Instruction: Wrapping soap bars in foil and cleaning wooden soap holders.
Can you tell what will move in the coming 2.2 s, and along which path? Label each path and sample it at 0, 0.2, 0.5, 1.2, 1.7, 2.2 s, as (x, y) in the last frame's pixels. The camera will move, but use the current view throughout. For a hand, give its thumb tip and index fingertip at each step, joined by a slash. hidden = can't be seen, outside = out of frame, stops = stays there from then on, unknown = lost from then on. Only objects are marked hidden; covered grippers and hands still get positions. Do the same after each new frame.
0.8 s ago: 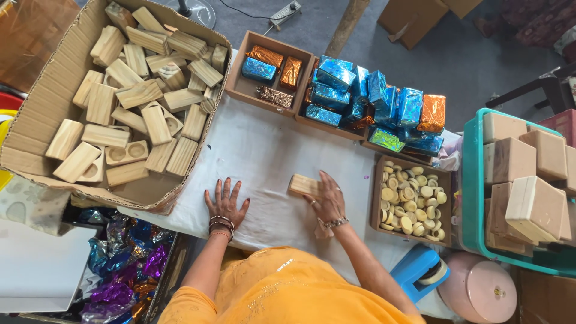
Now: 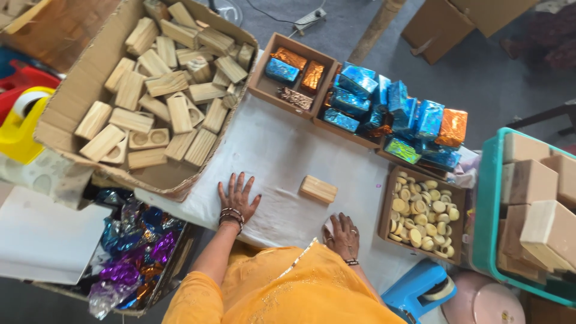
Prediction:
small pale pink cloth: (328, 229) (327, 228) (326, 228) (343, 218) stops
bunch of colored foil wrappers: (135, 250) (135, 250) (135, 250) (135, 250) (137, 235) (129, 241)
left hand: (257, 196)/(251, 177) (258, 195)/(251, 176) (257, 200)/(251, 180) (193, 239)/(187, 227) (170, 210)/(166, 200) (193, 248)/(176, 227)
right hand: (324, 230)/(332, 215) (325, 230)/(332, 215) (326, 230)/(331, 215) (290, 226)/(289, 211) (293, 222)/(291, 205) (229, 231)/(219, 219)

